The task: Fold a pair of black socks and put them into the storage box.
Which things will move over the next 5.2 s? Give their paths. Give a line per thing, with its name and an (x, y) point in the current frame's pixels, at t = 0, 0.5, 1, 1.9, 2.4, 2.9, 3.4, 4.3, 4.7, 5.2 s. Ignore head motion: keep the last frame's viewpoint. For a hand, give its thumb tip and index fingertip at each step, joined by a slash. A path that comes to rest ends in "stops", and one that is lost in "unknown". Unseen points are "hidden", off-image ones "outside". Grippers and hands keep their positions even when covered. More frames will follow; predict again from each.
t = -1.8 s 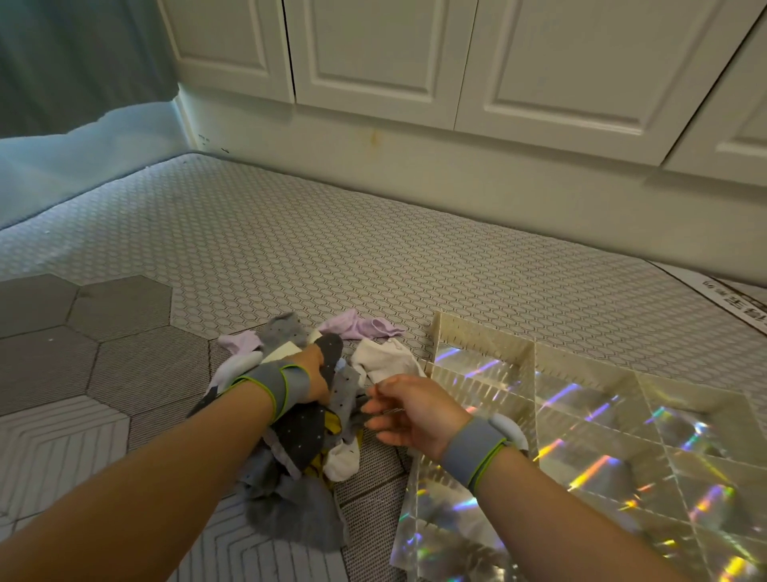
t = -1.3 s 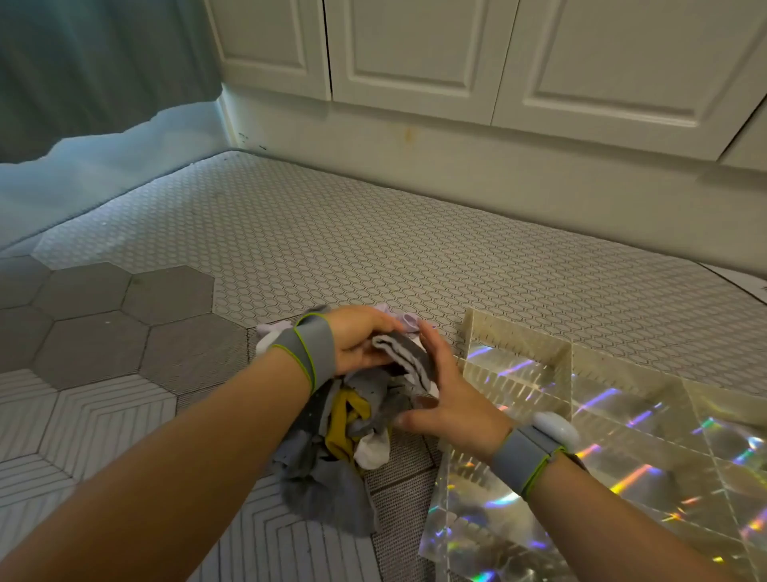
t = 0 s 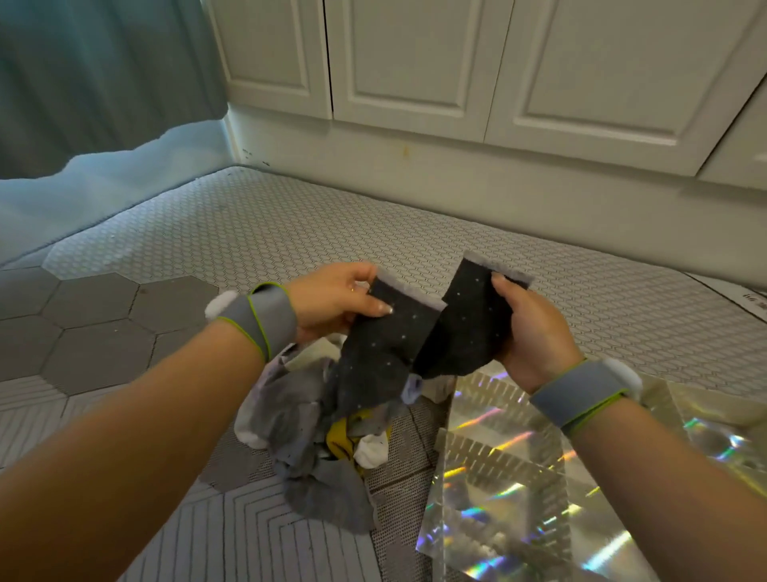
pair of black dotted socks: (422, 336) (536, 327) (570, 339) (596, 326) (572, 323) (573, 335) (551, 363) (540, 346) (521, 354) (494, 368)
left hand: (387, 315)/(396, 295) (572, 269)/(574, 254) (601, 265)/(584, 258) (521, 353)/(528, 344) (539, 319)/(525, 321) (543, 327)/(532, 307) (528, 335)/(551, 331) (517, 337)/(513, 305) (457, 338)/(475, 330) (416, 340)/(426, 337)
right hand: (486, 275)/(470, 271) (573, 244)/(536, 248) (628, 244)/(564, 268) (686, 256)/(651, 257) (596, 297)/(576, 281) (571, 329)/(566, 303) (564, 357)/(559, 323) (556, 342)/(584, 333) (541, 360)/(532, 346) (514, 372)/(510, 372)

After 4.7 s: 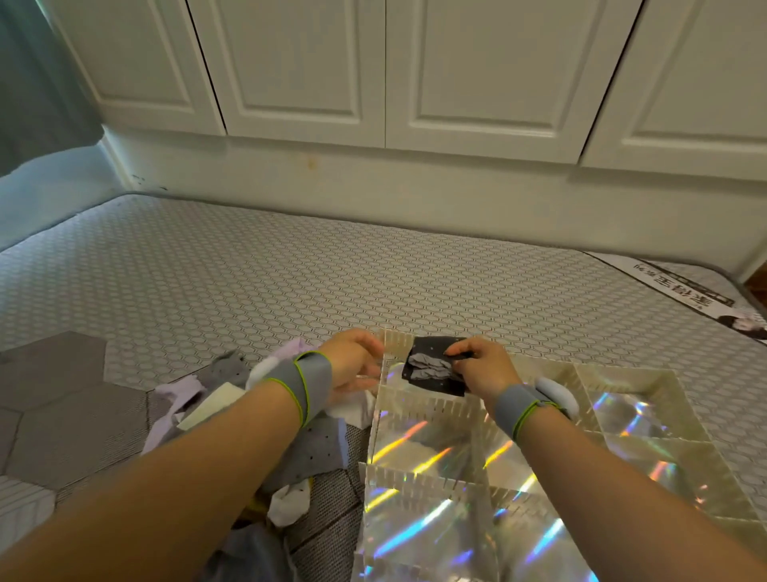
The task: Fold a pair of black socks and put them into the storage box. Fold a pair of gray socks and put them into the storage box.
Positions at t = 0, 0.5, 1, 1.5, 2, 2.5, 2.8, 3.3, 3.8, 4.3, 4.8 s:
pair of black dotted socks: (436, 365) (418, 379) (414, 381) hidden hidden hidden hidden hidden hidden hidden hidden
gray dotted sock with blue cuff: (312, 451) (312, 451) (312, 451) (308, 450) (343, 401) (342, 387) (356, 364) (341, 384) (354, 382) (349, 382) (347, 396)
white sock with lettering: hidden hidden hidden hidden hidden hidden (209, 417) (209, 417) (109, 369) outside outside
plain gray socks: hidden hidden hidden hidden (157, 529) (157, 529) (157, 529) (131, 529) (100, 449) outside outside
left hand: (368, 361)/(383, 350) (327, 369)/(336, 364) (306, 396)/(316, 394) (307, 422)/(314, 419) (333, 356)/(326, 358) (254, 432)/(253, 427) (184, 422)/(203, 419) (191, 469)/(174, 473) (143, 367)/(146, 342) (176, 391)/(190, 395) (183, 437)/(196, 434)
right hand: (457, 366)/(444, 355) (437, 381)/(435, 380) (433, 365)/(419, 372) (381, 382)/(367, 382) (344, 351)/(329, 360) (373, 324)/(349, 323) (360, 329)/(342, 327) (348, 338)/(331, 343) (359, 336)/(343, 336) (354, 339)/(339, 339) (352, 348)/(331, 356)

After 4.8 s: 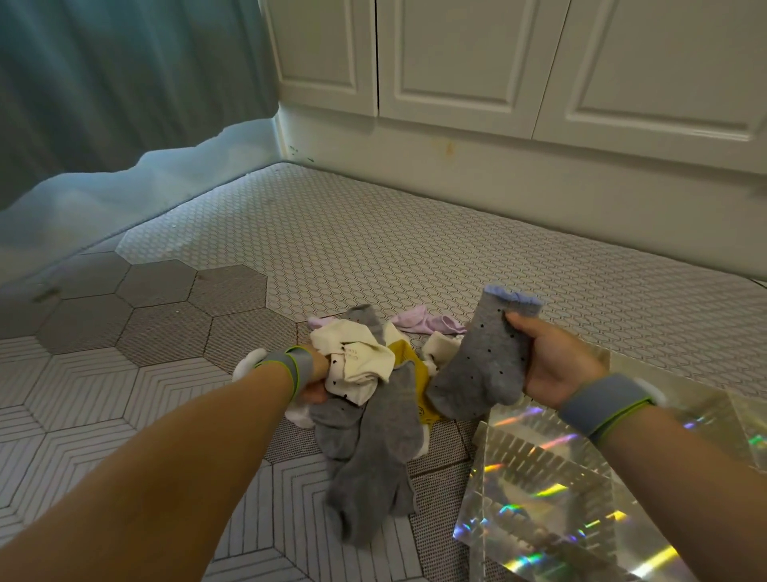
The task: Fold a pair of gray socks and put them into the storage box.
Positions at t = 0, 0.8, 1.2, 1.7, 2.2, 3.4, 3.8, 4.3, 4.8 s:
gray dotted sock with blue cuff: (489, 356) (496, 358) (500, 352) (491, 340) (421, 426) stops
pair of gray dotted socks with blue cuffs: hidden hidden (339, 337) (382, 315) (415, 289) (513, 323) (525, 323) (504, 343) (527, 355)
left hand: (334, 361)/(340, 362) (356, 374)/(349, 379) (323, 310)/(326, 312) (376, 254)/(392, 250) (398, 231)/(411, 231) (455, 318)/(446, 323) (487, 313)/(502, 319) (500, 338)/(509, 322) (491, 323)/(513, 327)
right hand: (502, 315)/(483, 318) (510, 315)/(488, 318) (516, 312)/(491, 314) (506, 304)/(484, 302) (429, 314)/(456, 267) (565, 285)/(549, 274) (516, 307)/(505, 302) (508, 344)/(498, 313) (539, 332)/(537, 332)

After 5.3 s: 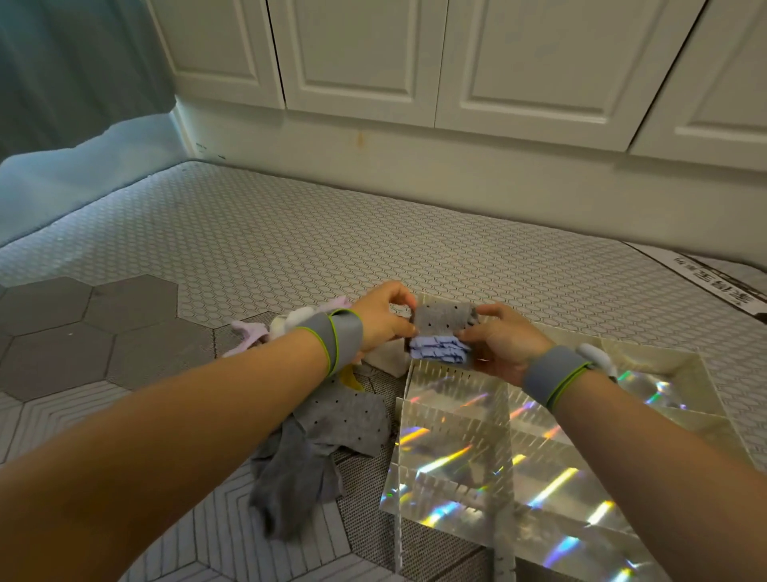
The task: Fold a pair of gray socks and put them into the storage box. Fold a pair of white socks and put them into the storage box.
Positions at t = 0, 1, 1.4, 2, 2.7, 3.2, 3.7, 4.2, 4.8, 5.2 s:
gray dotted sock with blue cuff: (345, 416) (345, 416) (320, 400) (296, 412) stops
pair of gray dotted socks with blue cuffs: (440, 331) (437, 391) stops
white sock with lettering: (311, 354) (311, 354) (311, 354) (297, 358) (352, 315) (372, 304) (373, 312) (385, 310) (414, 326) (423, 332)
white sock with lettering: hidden hidden hidden (292, 332) (292, 332) (292, 332) (309, 321) (321, 312) (337, 315) (384, 351)
left hand: (414, 329)/(417, 308) (322, 324)/(314, 327) (288, 355)/(278, 354) (289, 367)/(316, 357) (349, 311)/(363, 280) (283, 334)/(294, 333) (301, 327)/(299, 328) (314, 284)/(319, 272) (354, 271)/(363, 259) (397, 294)/(398, 300)
right hand: (457, 340)/(466, 314) (455, 373)/(460, 380) (384, 360)/(396, 369) (385, 369)/(383, 380) (364, 290)/(365, 289) (401, 272)/(388, 277) (398, 291)/(387, 297) (408, 277)/(394, 279) (446, 267)/(432, 273) (430, 281)/(411, 284)

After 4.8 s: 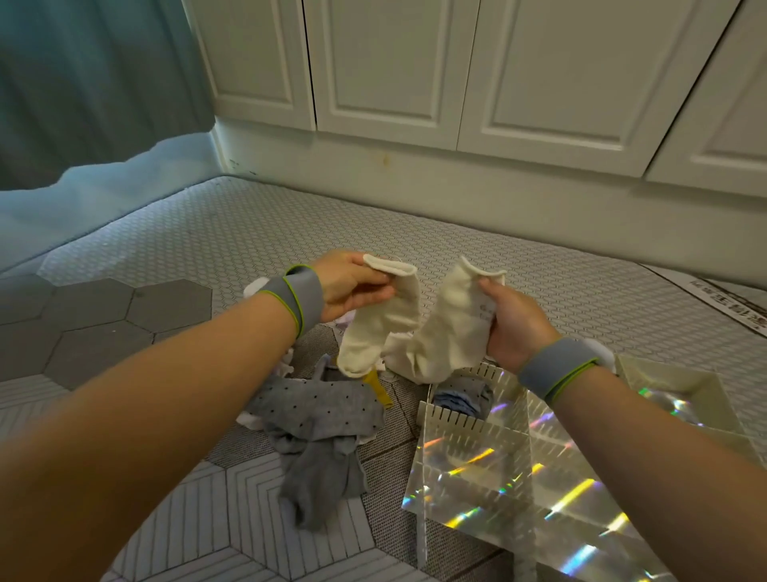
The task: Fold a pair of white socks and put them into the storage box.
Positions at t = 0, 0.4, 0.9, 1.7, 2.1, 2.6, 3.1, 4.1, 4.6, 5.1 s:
white sock with lettering: (453, 324) (464, 328) (441, 337) (451, 320) (450, 303) (458, 293) (457, 309) (449, 326) (463, 386) (458, 453)
white sock with lettering: (379, 314) (423, 347) (432, 340) (447, 323) (447, 305) (455, 295) (456, 311) (450, 329) (463, 388) (458, 453)
left hand: (389, 278)/(398, 267) (429, 299)/(430, 305) (434, 279)/(437, 291) (432, 359)/(439, 348) (398, 326)/(401, 322) (427, 269)/(428, 295) (441, 302)/(428, 278) (407, 327)/(433, 323) (445, 375)/(445, 364) (414, 392)/(418, 373)
right hand: (473, 278)/(460, 282) (459, 289)/(440, 292) (468, 264)/(420, 289) (481, 259)/(453, 263) (495, 258)/(466, 263) (473, 268)/(448, 268) (445, 314)/(445, 286) (470, 301)/(466, 313) (476, 388)/(474, 363) (472, 453)/(495, 437)

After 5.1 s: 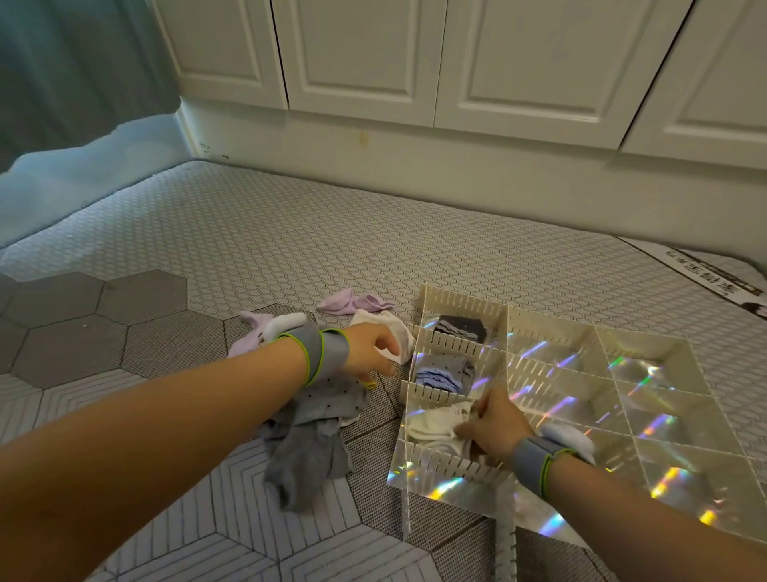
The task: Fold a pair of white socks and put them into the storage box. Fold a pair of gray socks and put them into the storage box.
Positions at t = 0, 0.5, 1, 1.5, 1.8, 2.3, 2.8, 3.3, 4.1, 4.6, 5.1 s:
gray dotted sock with blue cuff: (321, 401) (321, 401) (271, 402) (304, 310) (325, 322) (354, 323) (370, 328) (370, 318) (364, 316) (345, 329) (369, 315)
gray dotted sock with blue cuff: hidden hidden hidden (286, 355) (286, 355) (288, 362) (289, 318) (295, 291) (359, 339) (361, 339) (390, 318)
left hand: (394, 372)/(398, 353) (329, 352)/(333, 357) (287, 390)/(285, 383) (335, 296)/(343, 290) (361, 295)/(367, 276) (289, 357)/(303, 354) (281, 304)/(274, 299) (302, 260)/(309, 254) (378, 271)/(363, 275) (389, 288)/(403, 266) (396, 344)/(400, 322)
right hand: (454, 427)/(476, 411) (463, 431)/(467, 420) (415, 383)/(419, 395) (393, 347)/(397, 328) (363, 337)/(365, 272) (405, 268)/(394, 274) (417, 271)/(405, 277) (418, 262)/(397, 261) (408, 255)/(393, 266) (383, 251)/(365, 266) (412, 258)/(397, 254)

